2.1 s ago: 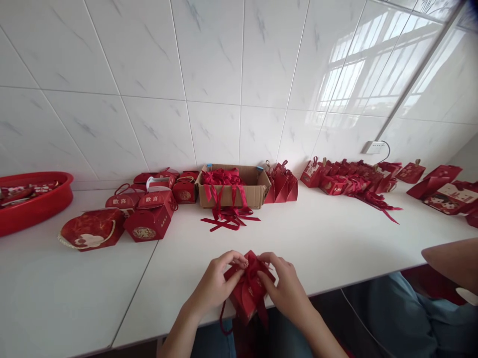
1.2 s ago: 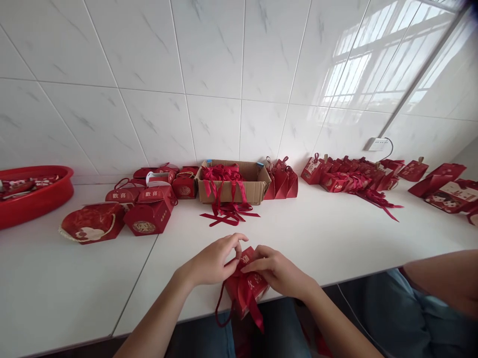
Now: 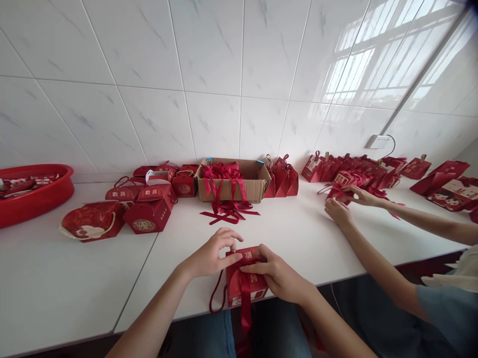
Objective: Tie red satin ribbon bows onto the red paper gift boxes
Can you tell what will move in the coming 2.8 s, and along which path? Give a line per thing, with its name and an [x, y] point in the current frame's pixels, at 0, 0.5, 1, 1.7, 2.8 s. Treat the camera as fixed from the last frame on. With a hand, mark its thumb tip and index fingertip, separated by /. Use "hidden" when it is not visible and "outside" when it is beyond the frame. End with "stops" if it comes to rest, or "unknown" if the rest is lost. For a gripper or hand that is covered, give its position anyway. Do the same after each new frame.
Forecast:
red satin ribbon: [243, 272] [246, 263] [250, 263] [251, 265] [256, 265]
left hand: [243, 257]/[235, 261] [250, 251]/[236, 261] [251, 257]/[236, 263] [253, 265]/[243, 267] [251, 264]/[242, 270]
right hand: [260, 270]/[239, 271] [257, 253]/[259, 253] [260, 248]/[267, 249] [266, 245]/[276, 254] [272, 251]/[283, 258]

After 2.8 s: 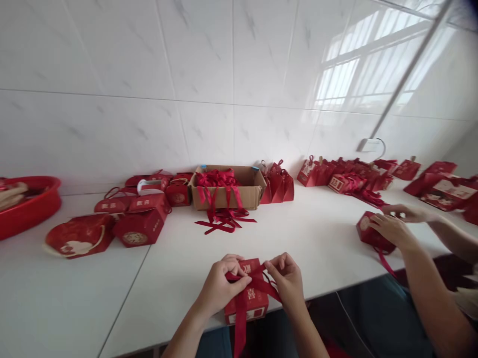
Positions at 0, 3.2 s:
red gift box with cream label and red cord handle: [246, 293] [320, 205]
red patterned gift box with gold cord handle: [81, 236] [138, 289]
red satin ribbon: [253, 277] [322, 194]
left hand: [248, 277]/[239, 284] [145, 305]/[118, 278]
right hand: [269, 261]/[281, 268] [287, 264]/[286, 258]

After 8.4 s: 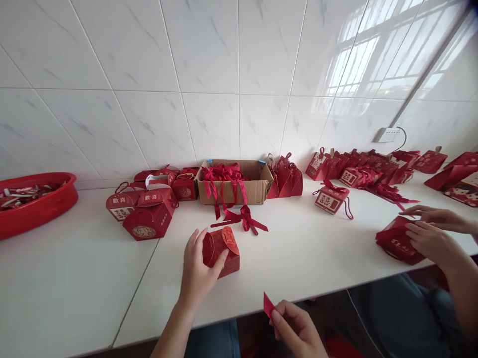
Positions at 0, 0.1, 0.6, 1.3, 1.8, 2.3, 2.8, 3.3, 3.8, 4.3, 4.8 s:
red patterned gift box with gold cord handle: [221, 253] [222, 253] [235, 281] [234, 281] [231, 284] [228, 285] [229, 285] [231, 288] [231, 289] [232, 290] [236, 291]
red satin ribbon: [270, 307] [271, 306] [263, 288] [257, 290] [245, 281] [249, 298] [237, 296] [235, 298] [238, 300] [239, 298] [241, 294]
left hand: [220, 250]/[207, 231] [223, 248]/[214, 230] [231, 279]/[242, 260] [233, 267]/[239, 270] [224, 255]/[229, 245] [210, 270]/[211, 264] [209, 273]/[210, 265] [210, 273]/[210, 266] [210, 277]/[211, 270] [211, 281]/[212, 272] [213, 278]/[214, 277]
right hand: [271, 315]/[272, 331] [275, 308]/[276, 326] [264, 272]/[268, 300] [246, 270]/[249, 289] [242, 252]/[239, 260] [241, 252]/[242, 267] [223, 262]/[225, 277] [224, 267]/[226, 279] [226, 265]/[228, 280] [225, 267]/[228, 283] [223, 263]/[222, 276]

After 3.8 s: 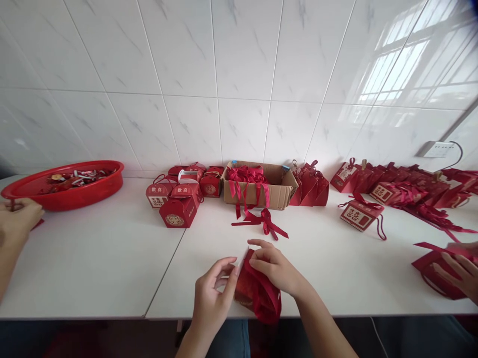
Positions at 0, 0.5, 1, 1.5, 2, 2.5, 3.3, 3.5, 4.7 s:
red patterned gift box with gold cord handle: [255, 284] [256, 286] [260, 288] [265, 283] stops
red satin ribbon: [263, 295] [265, 294] [267, 291] [251, 267] [253, 269] [256, 271] [262, 270] [263, 269] [272, 270]
left hand: [237, 269]/[237, 262] [238, 272]/[238, 264] [241, 270]/[239, 270] [224, 257]/[220, 262] [223, 279]/[216, 300] [229, 275]/[230, 265] unknown
right hand: [252, 260]/[254, 275] [251, 262]/[253, 277] [250, 258]/[248, 270] [277, 254]/[273, 255] [294, 316]/[288, 335] [293, 309]/[280, 305] [317, 274]/[316, 269] [324, 271]/[322, 269] [302, 230]/[295, 229]

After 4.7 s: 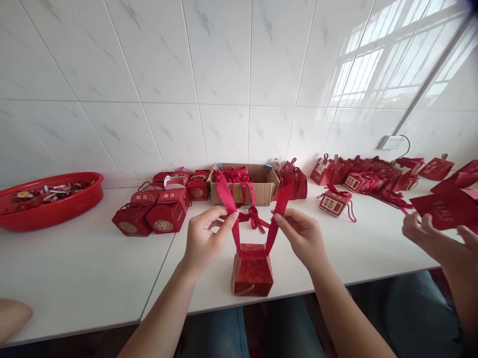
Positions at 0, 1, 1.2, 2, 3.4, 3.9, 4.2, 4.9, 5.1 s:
red satin ribbon: [252, 252] [254, 254] [254, 254] [258, 249] [258, 222] [261, 224] [262, 225] [257, 237] [256, 252]
left hand: [238, 216]/[238, 221] [245, 212]/[250, 211] [244, 212]/[251, 213] [249, 210]/[249, 215] [259, 216]/[265, 229] [243, 236]/[250, 228] [240, 239]/[247, 231] [210, 263]/[218, 245] [192, 288]/[199, 271]
right hand: [276, 217]/[271, 217] [278, 209]/[272, 214] [278, 208]/[273, 211] [277, 207]/[272, 207] [272, 218]/[257, 222] [289, 218]/[282, 214] [291, 214]/[285, 223] [303, 221]/[297, 230] [314, 238]/[310, 246]

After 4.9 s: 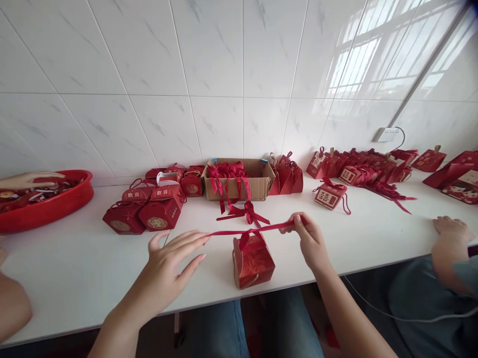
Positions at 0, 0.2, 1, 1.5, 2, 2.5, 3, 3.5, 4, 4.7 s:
red satin ribbon: [250, 232] [251, 246] [251, 249] [251, 251] [251, 253] [250, 253] [255, 251] [261, 244] [253, 249] [252, 252]
left hand: [202, 260]/[210, 241] [186, 285]/[193, 268] [244, 251]/[246, 241] [244, 253]/[233, 248] [246, 253]/[229, 261] [245, 254]/[229, 257] [246, 256]/[249, 250] [255, 243]/[255, 240] [244, 244]/[243, 233] [239, 248]/[232, 261]
right hand: [297, 215]/[291, 224] [308, 231]/[305, 239] [257, 258]/[253, 241] [262, 248]/[259, 245] [261, 249]/[275, 253] [265, 247]/[276, 251] [270, 248]/[263, 248] [269, 245]/[259, 239] [258, 241]/[254, 246] [258, 243]/[256, 253]

